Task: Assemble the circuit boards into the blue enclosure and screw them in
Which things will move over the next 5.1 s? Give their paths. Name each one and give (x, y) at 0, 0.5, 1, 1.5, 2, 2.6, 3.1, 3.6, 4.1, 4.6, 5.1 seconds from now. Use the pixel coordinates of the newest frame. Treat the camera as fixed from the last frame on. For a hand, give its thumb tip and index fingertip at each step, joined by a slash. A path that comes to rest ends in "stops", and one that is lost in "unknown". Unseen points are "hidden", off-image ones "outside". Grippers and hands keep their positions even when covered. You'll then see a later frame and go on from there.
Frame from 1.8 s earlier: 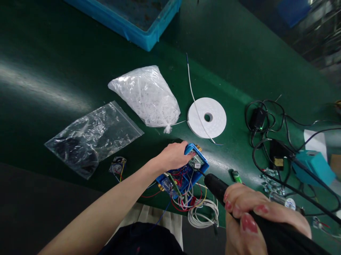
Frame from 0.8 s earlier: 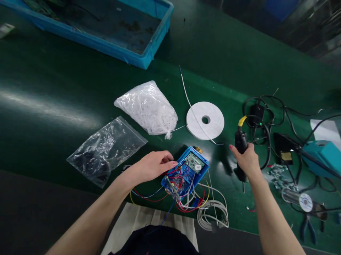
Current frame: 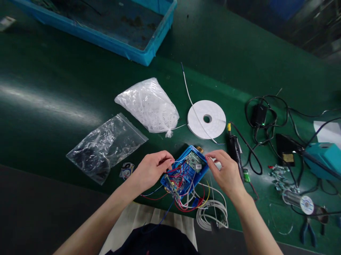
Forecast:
green circuit board with display: (172, 185) (172, 185) (172, 185) (172, 185) (172, 185) (178, 179) (179, 180) (180, 185) (189, 187) (195, 193) (183, 190)
left hand: (174, 160)/(174, 166) (173, 160)/(174, 165) (168, 161)/(171, 164) (168, 159)/(170, 161) (165, 159)/(167, 158) (177, 183)/(172, 164) (176, 187)/(172, 166) (178, 179)/(175, 170) (172, 169)/(176, 167) (174, 190)/(180, 186) (176, 189)/(176, 174)
right hand: (208, 160)/(205, 158) (198, 169)/(190, 166) (197, 170)/(191, 166) (205, 158)/(203, 155) (205, 163)/(205, 168) (209, 170)/(206, 169) (207, 180)/(201, 178) (197, 204)/(193, 199) (200, 198)/(199, 204) (208, 209)/(203, 209) (192, 214)/(190, 207)

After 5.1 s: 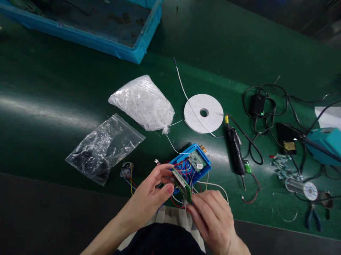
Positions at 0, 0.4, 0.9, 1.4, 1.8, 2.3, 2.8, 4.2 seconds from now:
green circuit board with display: (181, 184) (174, 177) (176, 177) (173, 173) stops
left hand: (174, 184)/(174, 169) (178, 186)/(171, 163) (180, 187)/(170, 162) (177, 178)/(167, 157) (193, 185)/(206, 172) (198, 177)/(200, 181) (198, 180)/(203, 184) (199, 173)/(201, 176)
right hand: (192, 208)/(189, 200) (189, 197)/(183, 188) (196, 174)/(192, 166) (202, 177)/(198, 173) (204, 178)/(202, 179) (220, 168)/(212, 175) (211, 182)/(204, 182) (208, 170)/(207, 171)

